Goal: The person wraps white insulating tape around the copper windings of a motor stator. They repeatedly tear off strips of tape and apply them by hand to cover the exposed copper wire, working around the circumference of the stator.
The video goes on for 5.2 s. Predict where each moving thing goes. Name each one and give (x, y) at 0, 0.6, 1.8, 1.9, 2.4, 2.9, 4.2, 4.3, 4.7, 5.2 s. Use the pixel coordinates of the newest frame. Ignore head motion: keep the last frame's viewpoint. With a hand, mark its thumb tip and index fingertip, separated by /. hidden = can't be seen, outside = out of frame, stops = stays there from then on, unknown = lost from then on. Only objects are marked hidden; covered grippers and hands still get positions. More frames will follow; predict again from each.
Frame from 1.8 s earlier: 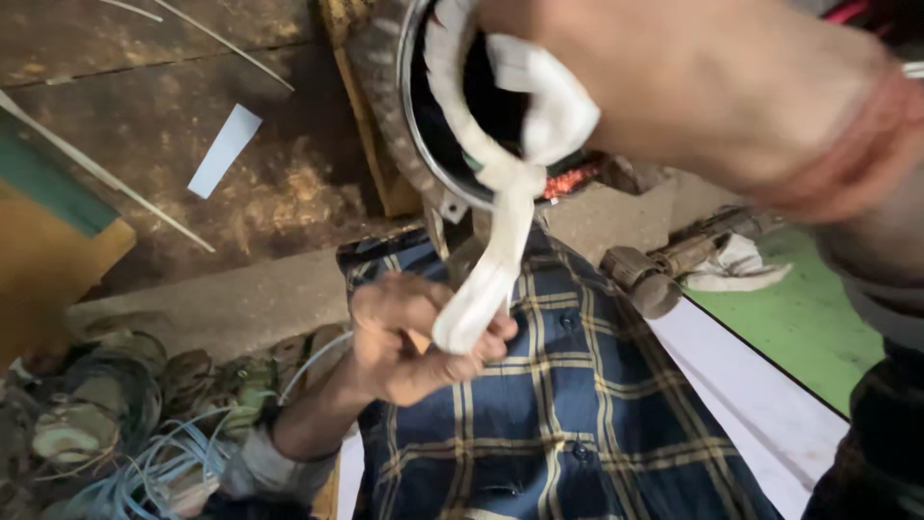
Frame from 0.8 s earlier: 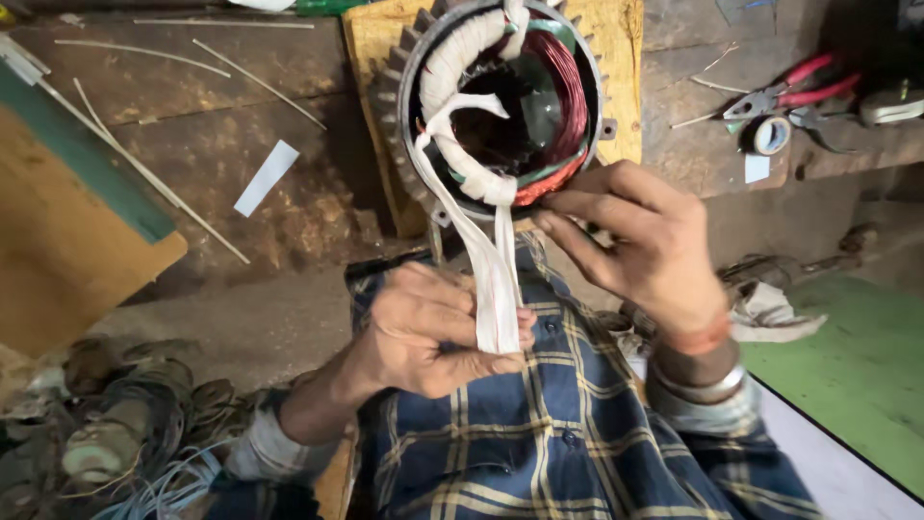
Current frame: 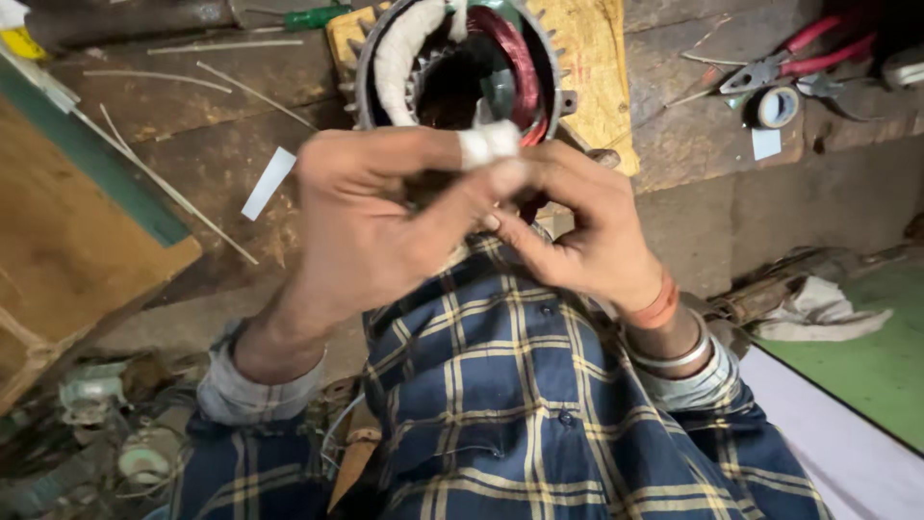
long white cloth tape strip: (491, 144) (612, 157) (589, 121) (593, 121) (599, 110) (568, 110) (483, 148) (632, 294) (514, 199) (529, 231)
copper wire threading needle: hidden hidden (706, 149) (706, 149) (706, 149) hidden hidden (806, 410) hidden hidden
left hand: (507, 178)/(511, 149) (585, 186)/(601, 155) (495, 220)/(498, 204) (496, 222)/(498, 207) (491, 222)/(490, 211) (499, 224)/(492, 190) (501, 216)/(492, 185) (494, 208)/(487, 180) (488, 199)/(481, 166) (488, 189)/(482, 160)
right hand: (497, 224)/(506, 184) (546, 225)/(559, 163) (549, 215)/(573, 210) (546, 213)/(571, 207) (551, 211)/(574, 209) (544, 157)/(599, 133) (619, 287)/(647, 323) (731, 336)/(753, 369) (639, 244)/(644, 262) (524, 262)/(528, 271)

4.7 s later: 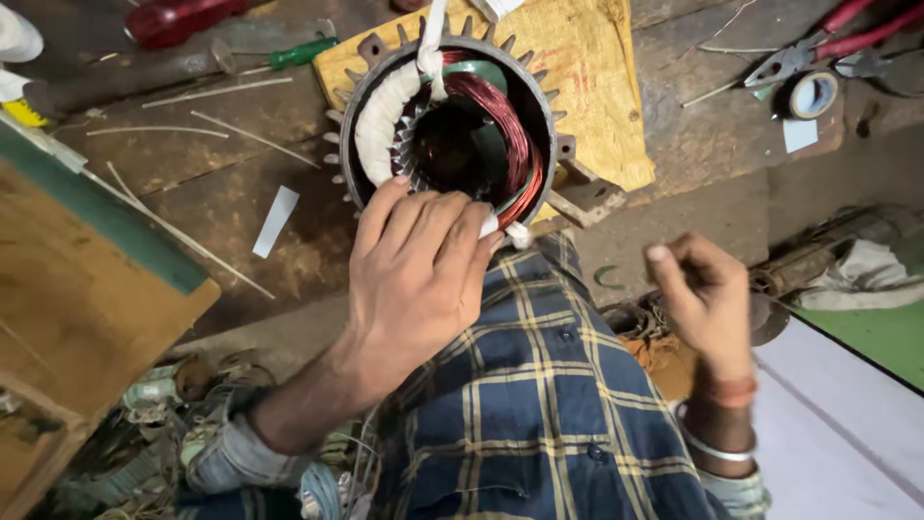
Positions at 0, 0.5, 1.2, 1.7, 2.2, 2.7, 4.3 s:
long white cloth tape strip: (517, 235) (539, 254) (538, 253) (530, 248) (526, 255) (527, 352) (611, 416)
left hand: (490, 236)/(480, 205) (491, 224)/(481, 196) (515, 229)/(498, 204) (483, 181)/(472, 180) (488, 233)/(499, 171) (497, 272)/(513, 250) (534, 429)/(527, 417)
right hand: (658, 252)/(665, 269) (534, 289)/(540, 293) (656, 284)/(631, 321) (626, 287)/(598, 309) (586, 333)/(561, 336) (556, 426)/(554, 416) (755, 340)/(774, 298)

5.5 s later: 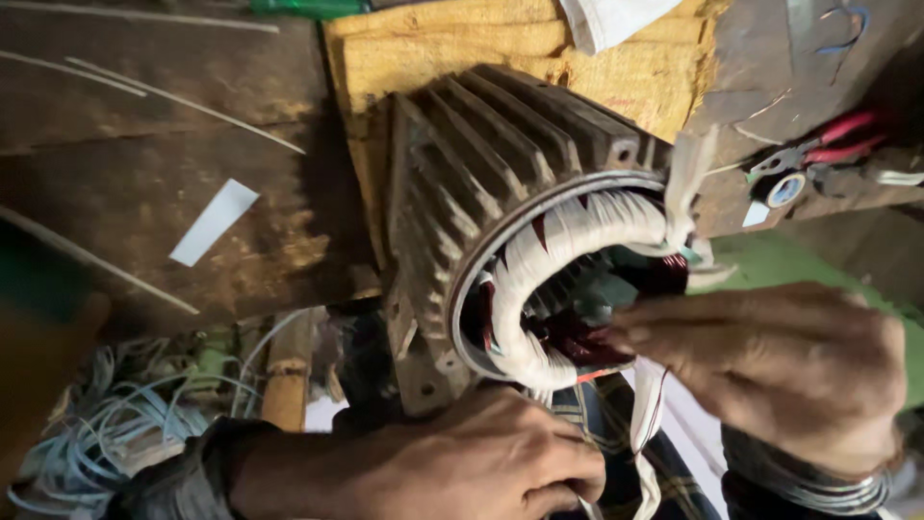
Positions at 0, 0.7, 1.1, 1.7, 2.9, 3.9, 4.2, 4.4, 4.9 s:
long white cloth tape strip: (645, 419) (585, 474) (489, 450) (424, 414) (489, 358) (636, 321) (615, 330) (619, 330) (637, 299)
copper wire threading needle: (657, 397) (533, 351) (487, 334) (435, 328) hidden hidden (704, 264) stops
left hand: (573, 505)/(575, 496) outside (487, 511)/(482, 487) (457, 476)/(449, 433) (496, 397)/(424, 390) (596, 353)/(605, 322) (524, 346)/(540, 338) (519, 344)/(525, 335) (533, 351)/(530, 347)
right hand: (655, 347)/(652, 339) (606, 293)/(593, 276) (543, 229)/(562, 249) (516, 278)/(535, 279) (555, 342)/(577, 309) (574, 328)/(586, 312) (570, 358)/(578, 348) (574, 356)/(579, 346) (588, 343)/(603, 327)

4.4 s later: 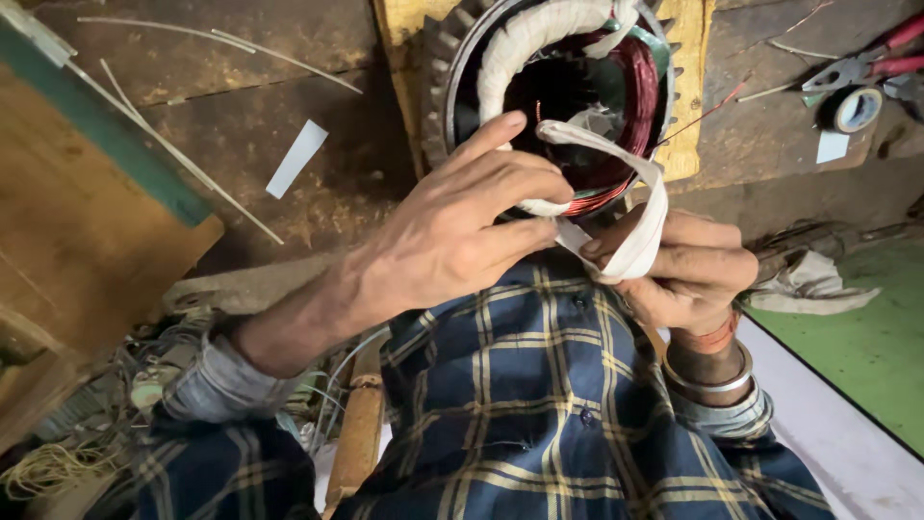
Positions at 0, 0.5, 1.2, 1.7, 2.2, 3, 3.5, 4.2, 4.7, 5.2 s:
long white cloth tape strip: (647, 224) (662, 190) (625, 148) (591, 135) (562, 119) (653, 258) (611, 228) (711, 245) (649, 282) (614, 233)
copper wire threading needle: (703, 116) (703, 116) (703, 116) (703, 116) (660, 113) (816, 361) hidden hidden hidden hidden
left hand: (544, 242)/(548, 230) (558, 247)/(553, 240) (555, 252)/(576, 230) (558, 226)/(556, 192) (552, 216)/(561, 178) (560, 217)/(565, 171) (570, 216)/(565, 165) (593, 232)/(571, 179) (606, 261)/(574, 210) (582, 248)/(564, 174)
right hand: (609, 267)/(612, 254) (618, 244)/(635, 232) (588, 200)/(616, 176) (718, 122)/(721, 104) (708, 122)/(689, 115) outside/(900, 389) (625, 242)/(692, 196) (791, 218)/(718, 281) (835, 305)/(791, 374) (781, 261)/(732, 307)

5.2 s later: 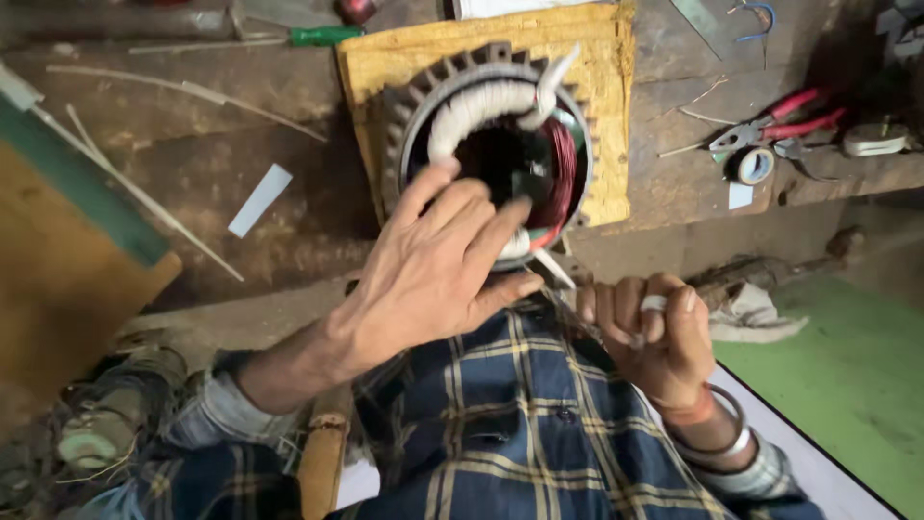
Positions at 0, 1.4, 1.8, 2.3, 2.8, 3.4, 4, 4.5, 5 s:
long white cloth tape strip: (557, 270) (532, 328) (524, 311) (510, 350) (550, 339) (601, 418) (592, 398) (562, 323) (551, 328)
copper wire threading needle: hidden hidden hidden hidden hidden (738, 353) (654, 293) (634, 324) hidden
left hand: (528, 285)/(511, 218) (537, 294)/(519, 253) (537, 276)/(528, 224) (469, 297)/(491, 291) (493, 320)/(507, 328) (546, 409)/(568, 390) (521, 421)/(518, 297) (513, 349)/(523, 270) (542, 322)/(546, 289)
right hand: (695, 295)/(659, 337) (633, 356)/(606, 388) (603, 426)/(580, 424) (540, 447)/(557, 425) (637, 408)/(628, 376) (677, 436)/(652, 391) (695, 395)/(662, 351) (693, 387)/(661, 342) (698, 406)/(664, 363)

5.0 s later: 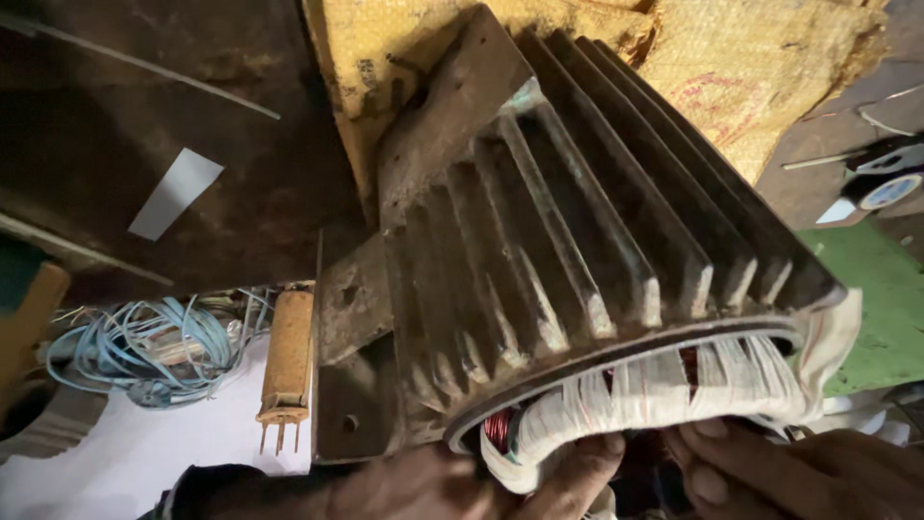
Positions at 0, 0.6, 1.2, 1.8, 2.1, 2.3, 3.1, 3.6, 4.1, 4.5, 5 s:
long white cloth tape strip: (603, 506) (636, 517) (611, 490) (515, 395) (494, 401) (529, 365) (558, 333) (601, 322) (585, 329) (588, 340) (571, 330)
copper wire threading needle: hidden hidden (628, 503) (552, 383) (523, 339) (584, 326) (770, 340) stops
left hand: (592, 486)/(601, 424) (559, 493)/(600, 419) (546, 464)/(581, 413) (508, 430)/(502, 425) (508, 419)/(509, 415) (516, 392)/(520, 382) (563, 416)/(586, 355) (547, 383)/(569, 363) (515, 354)/(523, 342) (521, 364)/(523, 364) (504, 374)/(547, 360)
right hand: (705, 488)/(683, 431) (727, 483)/(706, 452) (626, 412)/(611, 374) (671, 368)/(627, 341) (545, 378)/(557, 371) (617, 369)/(627, 368) (529, 337)/(537, 327) (587, 338)/(598, 316) (578, 365)/(586, 331) (587, 357)/(608, 342) (583, 356)/(602, 345)

